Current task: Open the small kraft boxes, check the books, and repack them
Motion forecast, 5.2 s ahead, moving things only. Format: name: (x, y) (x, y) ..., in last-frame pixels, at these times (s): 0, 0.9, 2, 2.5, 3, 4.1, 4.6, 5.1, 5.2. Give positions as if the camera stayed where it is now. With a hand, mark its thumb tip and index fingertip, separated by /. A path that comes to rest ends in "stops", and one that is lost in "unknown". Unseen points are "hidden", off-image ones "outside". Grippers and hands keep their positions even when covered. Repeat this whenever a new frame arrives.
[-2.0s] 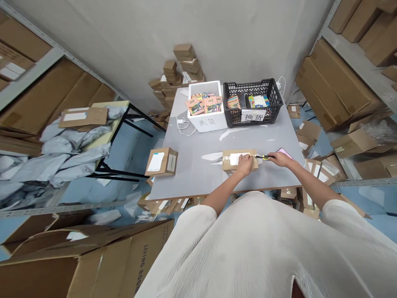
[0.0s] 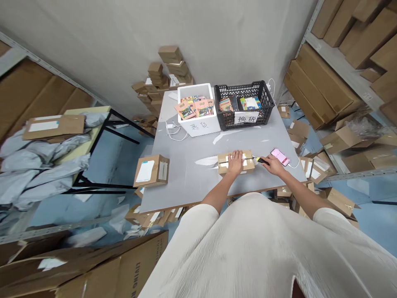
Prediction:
small kraft box with white label: (236, 162) (237, 162) (246, 156) (247, 161) stops
black and yellow utility knife: (262, 161) (263, 157) (265, 156) (268, 154) (263, 150) (243, 158) (248, 157) (271, 154) (274, 154)
left hand: (243, 159)/(243, 150) (238, 166)/(234, 157) (234, 166)/(228, 158) (234, 165)/(228, 159) (234, 167)/(231, 159) (236, 170)/(238, 165) stops
right hand: (262, 163)/(260, 158) (264, 162)/(264, 159) (264, 161)/(265, 159) (267, 158)/(267, 156) (265, 152)/(262, 150) (243, 160)/(242, 160) (249, 159)/(248, 159) (271, 156)/(271, 157) (276, 156)/(275, 156)

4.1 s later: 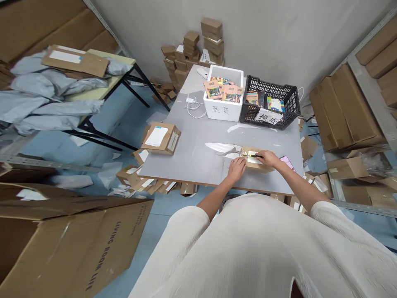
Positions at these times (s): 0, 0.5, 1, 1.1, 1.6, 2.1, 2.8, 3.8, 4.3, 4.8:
black and yellow utility knife: (256, 156) (261, 157) (283, 161) (286, 161) (285, 163) (277, 161) (278, 171) (275, 166) (285, 161) (265, 152)
left hand: (245, 165)/(248, 161) (245, 165)/(248, 162) (244, 165)/(248, 162) (244, 165)/(247, 162) (261, 169)/(264, 160) (255, 170)/(260, 161) (253, 169)/(258, 160) (258, 158)/(259, 151) (257, 159)/(261, 150) (249, 163)/(251, 157)
right hand: (256, 158)/(254, 157) (262, 158)/(259, 159) (282, 163)/(282, 163) (287, 164)/(285, 164) (287, 166)/(284, 164) (282, 163)/(279, 164) (279, 172)/(281, 177) (277, 170)/(274, 165) (284, 165)/(284, 159) (267, 156)/(265, 152)

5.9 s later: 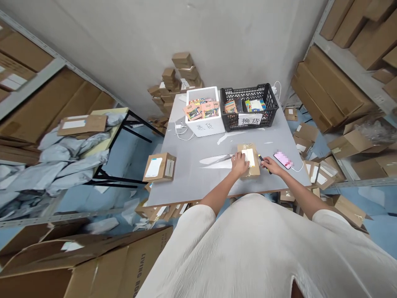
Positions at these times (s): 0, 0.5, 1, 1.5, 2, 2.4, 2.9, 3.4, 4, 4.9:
small kraft box with white label: (249, 161) (246, 160) (242, 164) stops
left hand: (248, 161)/(247, 154) (253, 173)/(254, 155) (252, 173)/(252, 161) (246, 174)/(252, 165) (244, 174)/(251, 165) (245, 175)/(251, 166) (247, 175)/(252, 164) (243, 166)/(248, 156) (245, 165)/(247, 155) (245, 166)/(245, 158)
right hand: (260, 162)/(262, 161) (262, 158)/(265, 157) (260, 160)/(262, 162) (269, 163)/(268, 164) (265, 164)/(265, 165) (268, 170)/(271, 172) (267, 171)/(271, 172) (267, 166)/(265, 166) (265, 169)/(262, 165) (270, 165)/(270, 161)

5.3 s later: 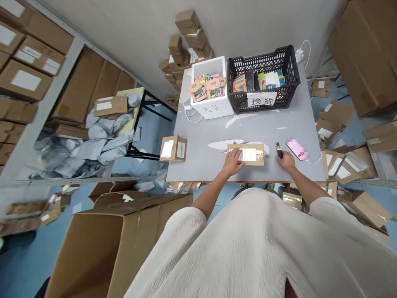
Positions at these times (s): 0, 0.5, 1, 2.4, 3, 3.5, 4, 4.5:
black and yellow utility knife: (279, 151) (278, 150) hidden (274, 157) stops
left hand: (244, 163)/(242, 151) (244, 163)/(243, 150) (236, 159)/(238, 148) (232, 159)/(234, 152) (235, 170)/(242, 164) (233, 169)/(238, 160) (235, 168)/(235, 143) (236, 169)/(236, 142)
right hand: (278, 157)/(282, 154) (273, 152)/(275, 146) (261, 153)/(259, 145) (258, 145)/(256, 142) (254, 153)/(257, 143) (253, 155)/(258, 142) (253, 156)/(257, 143) (271, 156)/(278, 141)

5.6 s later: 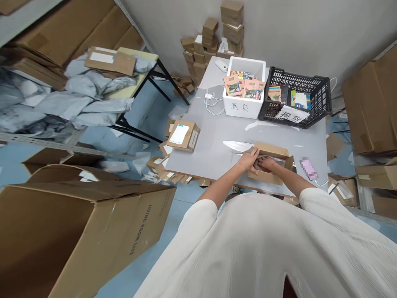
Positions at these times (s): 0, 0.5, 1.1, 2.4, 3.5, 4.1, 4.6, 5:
small kraft box with white label: (270, 163) (269, 163) (268, 163) (262, 161) (267, 161) (260, 142) (227, 136) (225, 133)
left hand: (258, 175)/(261, 149) (258, 175)/(261, 149) (258, 175)/(260, 150) (253, 173)/(258, 149) (259, 176)/(260, 173) (255, 162)/(262, 155) (235, 155)/(238, 147) (241, 154)/(243, 147)

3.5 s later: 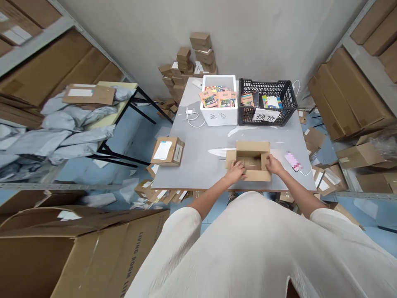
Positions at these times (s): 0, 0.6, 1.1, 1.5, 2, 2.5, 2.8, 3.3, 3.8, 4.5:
small kraft box with white label: (252, 161) (241, 144) (210, 145) (208, 142) stops
small pink book: (277, 156) (277, 156) (277, 156) (277, 156) (272, 157) stops
translucent plastic sleeve: (277, 156) (277, 156) (277, 156) (277, 156) (270, 157) (270, 158) (268, 159) (270, 159) (270, 160) (258, 144)
left hand: (245, 176)/(246, 172) (237, 163)/(242, 155) (218, 160)/(221, 152) (223, 158)/(225, 151) (253, 162)/(256, 156) (271, 167)/(272, 166) (271, 169)/(273, 166) (271, 165)/(270, 164) (269, 152)/(270, 149) (255, 144)/(259, 143)
right hand: (267, 165)/(266, 159) (256, 151)/(256, 143) (226, 147)/(224, 141) (231, 148)/(231, 143) (270, 160)/(270, 156) (278, 169)/(276, 169) (278, 169)/(275, 170) (275, 166)/(271, 161) (274, 148)/(269, 148) (260, 144)/(257, 142)

